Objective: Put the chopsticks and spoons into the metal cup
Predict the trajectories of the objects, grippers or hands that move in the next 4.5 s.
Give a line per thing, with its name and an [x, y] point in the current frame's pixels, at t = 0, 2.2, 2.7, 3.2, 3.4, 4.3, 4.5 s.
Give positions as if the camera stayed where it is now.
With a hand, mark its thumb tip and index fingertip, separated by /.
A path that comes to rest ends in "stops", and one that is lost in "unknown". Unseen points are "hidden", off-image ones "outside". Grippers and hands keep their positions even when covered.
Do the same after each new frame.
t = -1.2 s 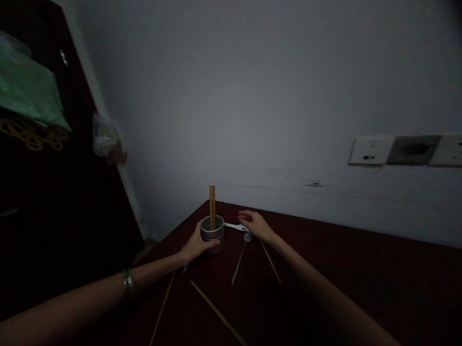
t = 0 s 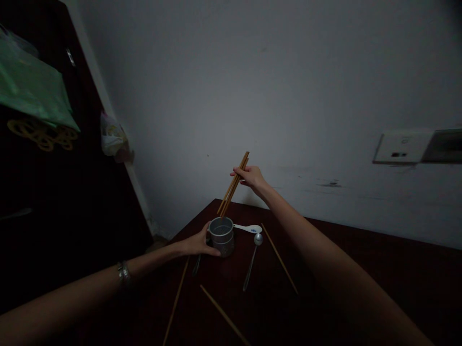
metal cup: [222, 236] [221, 235] [222, 233] [227, 232] [230, 229] [250, 209] [250, 209]
light wooden chopstick: [230, 185] hidden [184, 244] [182, 254] [186, 251] stops
brown wooden chopstick: [232, 186] [219, 225] stops
brown wooden chopstick: [235, 187] [283, 213] stops
left hand: [217, 256]/[221, 223] [205, 217]/[201, 225] [190, 240]/[186, 243] [186, 250]/[182, 253] [187, 250]/[182, 253] [222, 248]/[221, 248] [225, 254]/[219, 254]
right hand: [234, 169]/[233, 174] [260, 220]/[259, 212] [216, 245]/[229, 209] [222, 236]/[236, 208] [227, 231]/[241, 204] [246, 209]/[261, 192] [247, 212]/[261, 192]

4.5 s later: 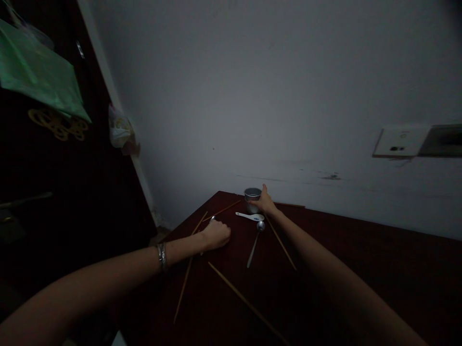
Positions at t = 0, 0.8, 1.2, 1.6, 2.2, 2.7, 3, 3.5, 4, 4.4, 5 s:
long thin metal spoon: [255, 243] [252, 244] [242, 241] [244, 241] [253, 244] stops
metal tablespoon: [207, 235] [210, 233] [219, 237] stops
left hand: [229, 237]/[223, 238] [211, 238]/[208, 237] [216, 244]/[212, 243] [219, 244]/[212, 243] [226, 239]/[221, 237] [276, 261]/[270, 255] [324, 287]/[321, 267] [330, 259]/[322, 241] [331, 253]/[317, 239] stops
right hand: [250, 202]/[264, 184] [258, 242]/[253, 244] [249, 238]/[248, 240] [250, 241]/[247, 241] [279, 232]/[272, 229] [350, 273]/[336, 258] [408, 299]/[393, 276] outside outside outside outside

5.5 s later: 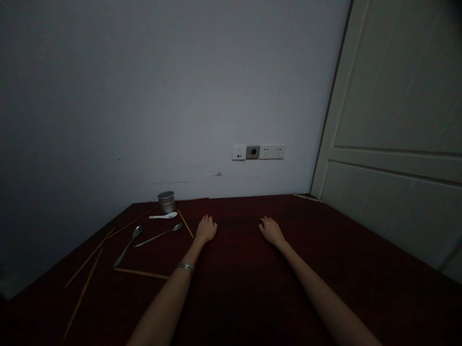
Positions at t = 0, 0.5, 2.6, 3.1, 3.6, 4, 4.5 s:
light wooden chopstick: [84, 290] [84, 290] [87, 288] [179, 209] [217, 212] [226, 220] [228, 226]
light wooden chopstick: [90, 258] [90, 258] [79, 258] [143, 201] [214, 216] [224, 221] [226, 227]
left hand: [215, 223]/[211, 218] [217, 227]/[214, 221] [96, 242]/[89, 243] [149, 192]/[146, 197] [215, 206]/[215, 210] [223, 212]/[224, 214] [225, 219]/[226, 221]
right hand: [261, 225]/[261, 220] [261, 222]/[259, 214] [77, 303]/[83, 276] [179, 211]/[179, 200] [216, 210]/[217, 206] [225, 219]/[224, 216] [225, 226]/[227, 224]

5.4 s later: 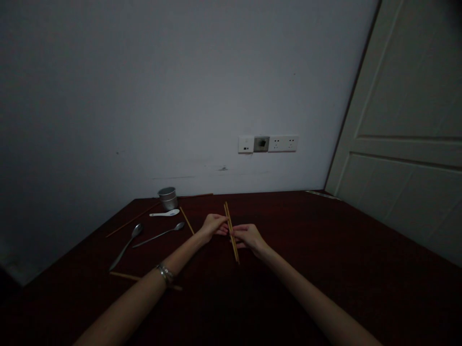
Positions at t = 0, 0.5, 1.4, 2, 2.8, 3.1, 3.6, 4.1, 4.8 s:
light wooden chopstick: [233, 233] [229, 237] [220, 259] stops
light wooden chopstick: [143, 280] [143, 280] [143, 280] [143, 280] [141, 283] [143, 283] [142, 281] [148, 267] [154, 261]
light wooden chopstick: [231, 233] [227, 237] [217, 259] stops
left hand: [230, 217]/[228, 221] [229, 217]/[226, 221] [222, 232]/[220, 235] [223, 230]/[219, 234] [151, 288]/[161, 281] [147, 291]/[157, 283] [148, 289]/[151, 286] [154, 269]/[156, 270] [155, 264]/[158, 265]
right hand: [230, 232]/[232, 230] [227, 237]/[228, 234] [236, 231]/[237, 229] [237, 235]/[236, 232] [196, 224]/[194, 223] [191, 226]/[190, 225] [188, 218]/[186, 219] [188, 215]/[187, 215] [187, 209]/[188, 208]

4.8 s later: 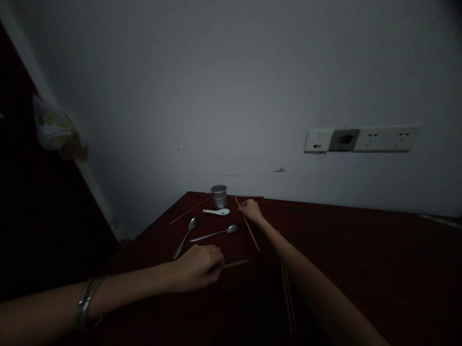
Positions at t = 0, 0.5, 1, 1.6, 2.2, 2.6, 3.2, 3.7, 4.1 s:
light wooden chopstick: [218, 267] [244, 247] [290, 251] [301, 253] [297, 255] [295, 258] [296, 268] [296, 275] [294, 276]
light wooden chopstick: [247, 224] [267, 246] [298, 252] [308, 255] [303, 256] [302, 259] [301, 270] [300, 277] [298, 278]
left hand: [218, 270]/[221, 272] [253, 220]/[252, 223] [298, 224]/[295, 225] [309, 226]/[307, 227] [306, 233]/[301, 228] [308, 238]/[302, 233] [276, 226]/[274, 227] stops
right hand: [240, 210]/[240, 209] [264, 214]/[263, 213] [296, 223]/[295, 219] [306, 225]/[307, 223] [302, 226]/[303, 224] [297, 223]/[297, 226] unknown

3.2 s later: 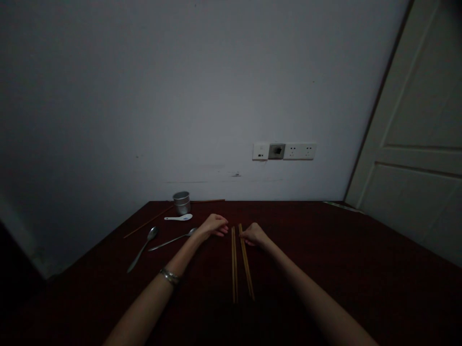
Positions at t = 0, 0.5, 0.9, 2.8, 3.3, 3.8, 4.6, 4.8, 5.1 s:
light wooden chopstick: [245, 256] [246, 263] [246, 264] [241, 265] stops
brown wooden chopstick: [149, 221] [149, 221] [149, 221] hidden [159, 216] [154, 213] [194, 193] [220, 206] [243, 215]
brown wooden chopstick: [207, 200] [207, 200] [207, 200] [209, 200] [207, 200] [208, 197] [219, 206] [230, 214] [245, 211]

